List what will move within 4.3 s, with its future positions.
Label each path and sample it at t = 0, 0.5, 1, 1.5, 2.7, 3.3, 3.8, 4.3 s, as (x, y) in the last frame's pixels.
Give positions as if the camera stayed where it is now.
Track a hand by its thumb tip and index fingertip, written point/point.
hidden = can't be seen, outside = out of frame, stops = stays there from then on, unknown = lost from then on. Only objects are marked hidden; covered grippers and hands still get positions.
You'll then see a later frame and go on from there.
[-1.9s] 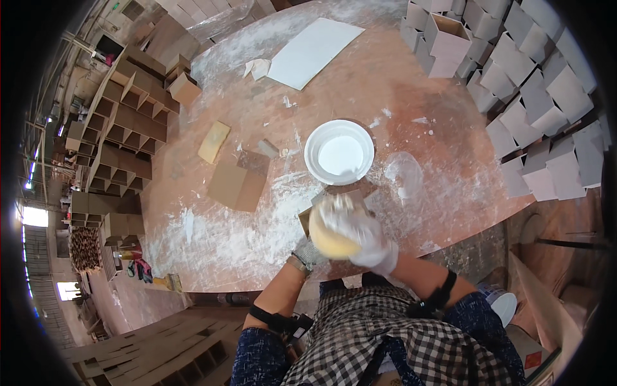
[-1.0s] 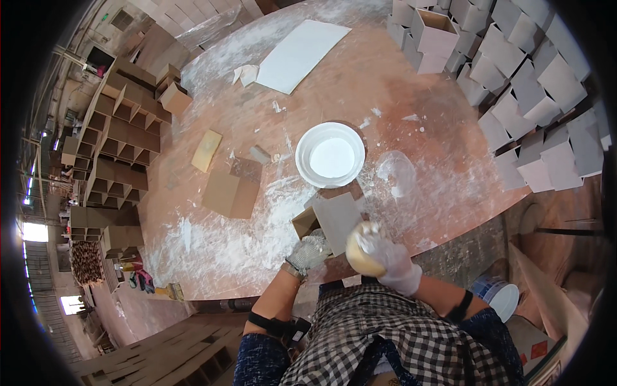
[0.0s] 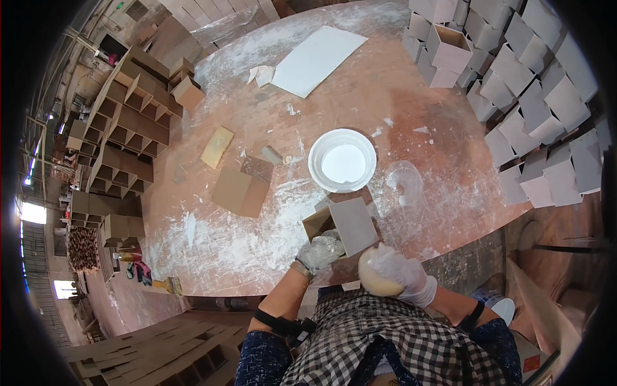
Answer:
open wooden box, partly painted white: (342, 226) (318, 234) (326, 231) (323, 232) (327, 226) (326, 222) (324, 217) (323, 218)
round yellow sponge: (380, 272) (392, 225) (336, 201) (355, 212) (375, 259) (383, 254) (392, 218) (344, 202)
left hand: (345, 250)/(351, 240) (332, 253)/(329, 243) (330, 239)/(337, 225) (331, 238)/(338, 227) (332, 237)/(337, 226) (332, 237)/(336, 223) (333, 219)/(328, 218) (342, 234)/(337, 216)
right hand: (375, 275)/(368, 260) (392, 235)/(391, 216) (344, 208)/(331, 185) (358, 220)/(344, 200) (383, 266)/(371, 250) (391, 268)/(385, 257) (395, 233)/(390, 224) (357, 211)/(346, 199)

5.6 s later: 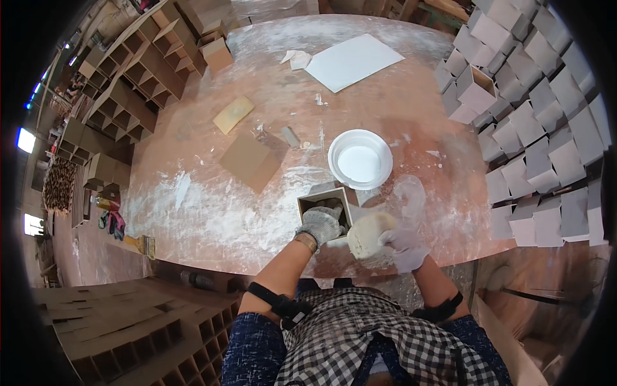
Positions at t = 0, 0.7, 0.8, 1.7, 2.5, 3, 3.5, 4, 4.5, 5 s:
open wooden box, partly painted white: (326, 211) (326, 210) (329, 209) (312, 208) (317, 208) (302, 211) (303, 212) (306, 215) (301, 220) (309, 201)
round yellow sponge: (371, 234) (378, 250) (389, 251) (354, 207) (340, 270) (376, 253) (333, 239) (351, 223) (343, 286) (377, 270)
left hand: (344, 228)/(339, 208) (342, 230)/(336, 208) (347, 228)/(339, 204) (314, 219)/(322, 208) (325, 223)/(334, 203) (308, 226)/(312, 218) (307, 223)/(310, 216) (314, 224)/(319, 219) (311, 229)/(312, 220) (303, 207)/(311, 200)
right hand: (378, 234)/(372, 222) (388, 257)/(376, 240) (395, 258)/(391, 252) (362, 209)/(352, 196) (345, 271)/(342, 267) (380, 253)/(376, 246) (336, 254)/(333, 240) (348, 241)/(346, 232) (345, 291)/(347, 278) (378, 274)/(383, 257)

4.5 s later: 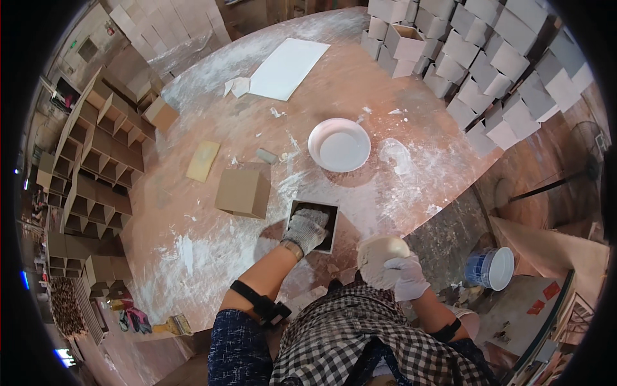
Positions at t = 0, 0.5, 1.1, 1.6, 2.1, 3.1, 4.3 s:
open wooden box, partly painted white: (312, 226) (311, 206) (321, 207) (338, 217) (341, 216) (324, 216) hidden
round yellow sponge: (383, 261) (404, 230) (409, 203) (369, 174) (393, 225) (357, 209) (411, 237)
left hand: (326, 229)/(322, 221) (308, 214)/(311, 205) (319, 215)/(317, 205) (337, 220)/(334, 213) (341, 222)/(336, 215) (342, 217)/(341, 206) unknown
right hand: (387, 264)/(382, 253) (408, 232)/(402, 216) (411, 209)/(407, 206) (381, 172)/(364, 158) (403, 224)/(384, 215) (368, 223)/(344, 199) (414, 245)/(414, 222)

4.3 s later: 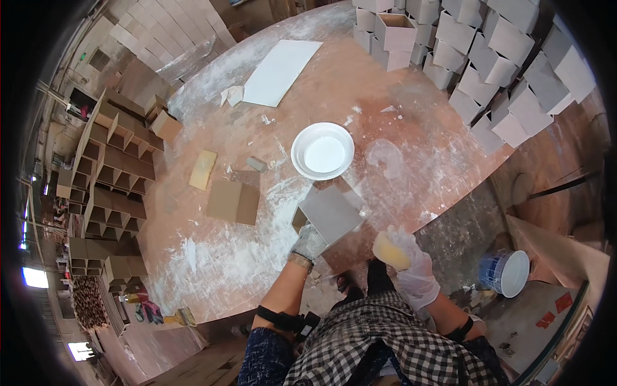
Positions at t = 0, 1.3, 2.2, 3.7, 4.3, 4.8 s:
open wooden box, partly painted white: hidden (325, 218) (328, 218) (328, 219) (324, 219) (311, 218)
round yellow sponge: (390, 250) (345, 202) (376, 184) (377, 173) (334, 202) (332, 229)
right hand: (395, 258)/(393, 234) (354, 211)/(345, 188) (375, 205)/(373, 191) (380, 180)/(372, 168) (338, 217)/(329, 199) (339, 234)/(329, 215)

